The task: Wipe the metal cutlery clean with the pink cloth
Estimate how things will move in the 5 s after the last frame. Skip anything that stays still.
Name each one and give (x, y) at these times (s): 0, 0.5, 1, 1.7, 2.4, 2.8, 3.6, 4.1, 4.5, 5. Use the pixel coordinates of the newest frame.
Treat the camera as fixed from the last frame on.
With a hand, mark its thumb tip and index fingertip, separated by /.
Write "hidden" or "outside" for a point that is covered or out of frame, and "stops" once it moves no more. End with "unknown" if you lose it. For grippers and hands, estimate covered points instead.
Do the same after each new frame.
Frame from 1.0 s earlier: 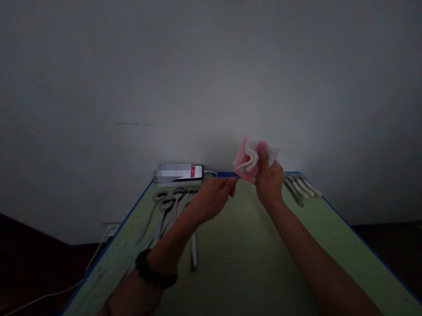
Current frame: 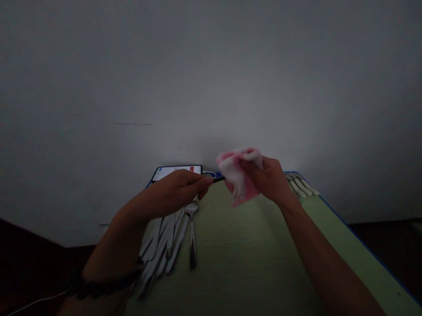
pink and white cloth: (239, 175) (238, 163) (250, 161) (230, 182) (228, 193) (254, 207) (242, 201) (237, 199) (250, 200) (233, 204)
long metal spoon: (220, 179) (225, 177) (228, 177) (236, 187) (220, 171) (228, 188) (223, 184) (219, 184) (224, 185) hidden
left hand: (212, 182)/(200, 201) (227, 185)/(225, 200) (215, 191)/(211, 208) (211, 169)/(208, 173) (207, 164)/(200, 170) (211, 182)/(209, 192) (205, 170)/(203, 187) (208, 171)/(201, 191) (199, 168)/(194, 187) (222, 184)/(217, 202)
right hand: (244, 165)/(240, 171) (249, 154)/(240, 157) (258, 152)/(249, 160) (236, 167)/(226, 169) (226, 180)/(224, 190) (244, 195)/(238, 200) (237, 194)/(232, 194) (234, 192)/(228, 191) (244, 194)/(237, 196) (232, 193)/(231, 194)

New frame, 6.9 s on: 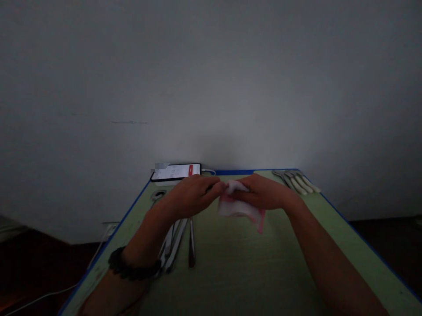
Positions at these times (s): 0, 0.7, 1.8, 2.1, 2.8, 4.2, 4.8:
pink and white cloth: (240, 205) (240, 205) (254, 201) (248, 207) (251, 203) (245, 201) (249, 201)
long metal spoon: hidden hidden (228, 190) (220, 195) (230, 191) (220, 187) (220, 188)
left hand: (223, 185)/(213, 198) (224, 189)/(217, 196) (218, 190)/(211, 188) (234, 209)/(224, 195) (224, 192)/(214, 191) (210, 180)/(196, 196) (209, 180)/(194, 197)
right hand: (231, 197)/(235, 202) (232, 196)/(235, 201) (246, 195)/(241, 198) (235, 199)/(233, 203) (241, 197)/(242, 204) stops

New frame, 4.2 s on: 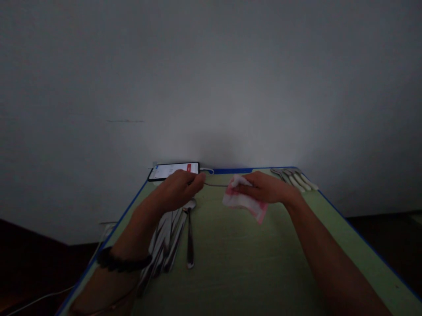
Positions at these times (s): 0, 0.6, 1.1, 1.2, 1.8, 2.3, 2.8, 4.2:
pink and white cloth: (243, 198) (247, 199) (242, 199) (237, 198) (233, 202) (234, 199) (254, 204) (253, 202)
long metal spoon: (218, 185) (217, 186) (216, 185) (217, 184) (218, 187) (216, 182) (211, 177) (291, 179)
left hand: (207, 178)/(193, 195) (206, 178)/(191, 195) (201, 178)/(191, 196) (207, 177)/(197, 197) (220, 179)/(209, 202) (208, 184)/(209, 187) (188, 180)/(191, 172) (257, 220)/(259, 211)
right hand: (235, 192)/(235, 196) (238, 193)/(235, 198) (234, 192)/(234, 191) (230, 192)/(234, 192) (224, 192)/(231, 196) (228, 192)/(227, 194) (250, 198)/(246, 199) (298, 180)/(292, 175)

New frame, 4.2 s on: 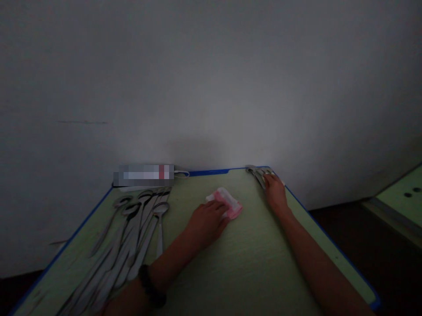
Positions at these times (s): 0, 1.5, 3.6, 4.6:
pink and white cloth: (225, 202) (225, 203) (200, 189) (200, 187)
long metal spoon: (160, 230) (160, 230) (160, 230) (183, 205)
right hand: (267, 179)/(263, 175) (261, 184)/(260, 182) (205, 187)/(205, 184) (211, 183)/(208, 179)

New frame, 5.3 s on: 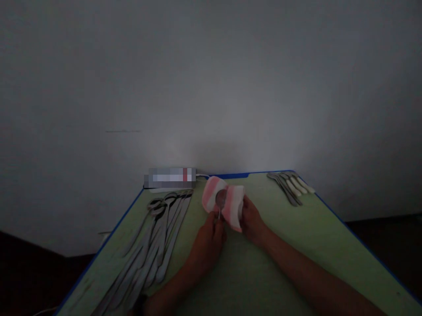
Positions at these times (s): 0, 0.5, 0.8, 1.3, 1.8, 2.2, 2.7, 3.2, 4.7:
pink and white cloth: (225, 201) (235, 198) (236, 198) (237, 199) (239, 196) (241, 198) (243, 198) (242, 198) (246, 197)
long metal spoon: (220, 212) (230, 223) (230, 221) (231, 220) (230, 218) (233, 221) (232, 219) (232, 218) (238, 221)
left hand: (221, 220)/(226, 219) (233, 229)/(235, 239) (231, 227)/(234, 234) (231, 227)/(234, 236) (230, 225)/(233, 233) (231, 228)/(233, 236) (231, 226)/(233, 236) (231, 225)/(234, 236) (237, 234)/(234, 248)
right hand: (234, 202)/(231, 193) (238, 194)/(235, 194) (237, 199)/(238, 191) (239, 196)/(237, 196) (246, 190)/(241, 189) (243, 191)/(241, 194) (247, 189)/(243, 191) (246, 191)/(242, 192) (248, 191)/(245, 197)

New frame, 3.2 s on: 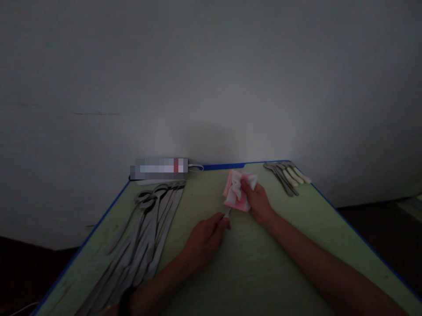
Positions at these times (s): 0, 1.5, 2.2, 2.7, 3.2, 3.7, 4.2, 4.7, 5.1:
long metal spoon: (228, 212) (234, 214) (234, 214) (234, 214) (234, 213) (235, 213) (235, 212) stops
left hand: (227, 219)/(230, 230) (233, 228)/(230, 242) (233, 229)/(231, 242) (233, 229)/(231, 241) (233, 228)/(231, 241) (233, 228)/(232, 241) (233, 228)/(232, 240) (233, 225)/(230, 228) (234, 229)/(229, 229)

